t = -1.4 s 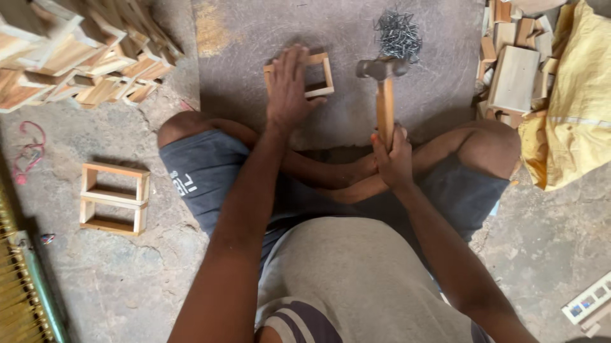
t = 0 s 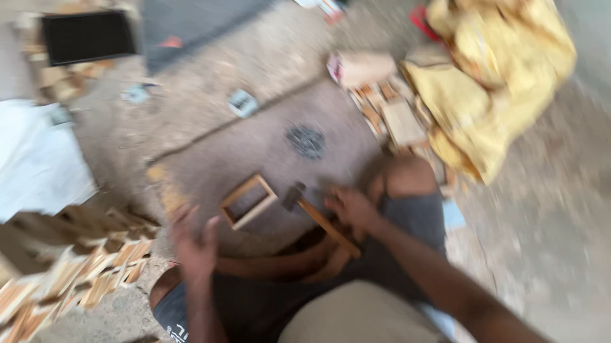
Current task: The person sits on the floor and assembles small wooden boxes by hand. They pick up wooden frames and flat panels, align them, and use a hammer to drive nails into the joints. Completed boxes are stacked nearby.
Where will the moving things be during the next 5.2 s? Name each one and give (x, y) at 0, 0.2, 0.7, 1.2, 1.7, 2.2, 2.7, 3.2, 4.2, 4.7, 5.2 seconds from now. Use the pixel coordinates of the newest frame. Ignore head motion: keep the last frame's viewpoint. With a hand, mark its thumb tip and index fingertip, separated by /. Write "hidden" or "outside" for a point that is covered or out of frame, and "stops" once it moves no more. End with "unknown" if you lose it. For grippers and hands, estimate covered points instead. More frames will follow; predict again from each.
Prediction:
small rectangular wooden frame: (248, 201) (248, 201) (248, 201) (239, 204) (254, 212) hidden hidden hidden hidden hidden hidden
flat pale wooden panel: hidden hidden hidden (266, 171) (234, 215) (240, 224) (227, 212) (236, 202) (239, 200) (231, 200) (228, 201)
left hand: (216, 225)/(195, 213) (198, 243)/(179, 240) (201, 255)/(194, 258) (212, 224)/(219, 213) (250, 241)/(226, 209) (238, 247)/(227, 219) (226, 234)/(215, 227) (225, 234)/(218, 217) (281, 173)/(275, 166) (286, 166)/(282, 164) (239, 185)/(239, 181)
right hand: (329, 204)/(331, 198) (374, 146)/(375, 140) (432, 95)/(445, 93) (296, 172)/(289, 176) (256, 262)/(255, 260) (261, 230)/(233, 209) (257, 216)/(249, 208) (266, 205)/(259, 199) (263, 205)/(259, 193) (261, 201)/(258, 193) (256, 206)/(252, 197)

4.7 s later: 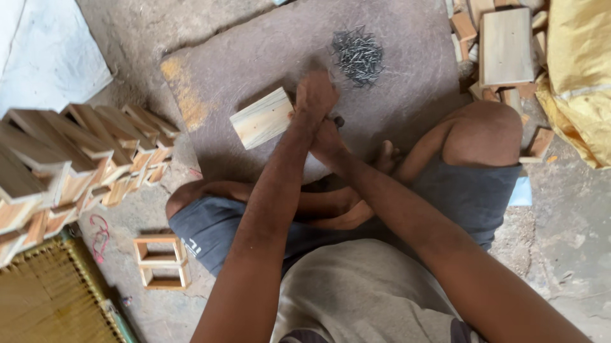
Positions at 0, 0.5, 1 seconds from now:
left hand: (336, 85)/(331, 81) (274, 102)/(274, 98) (280, 101)/(280, 98)
right hand: (296, 127)/(295, 116) (289, 132)/(285, 121) (336, 173)/(348, 162)

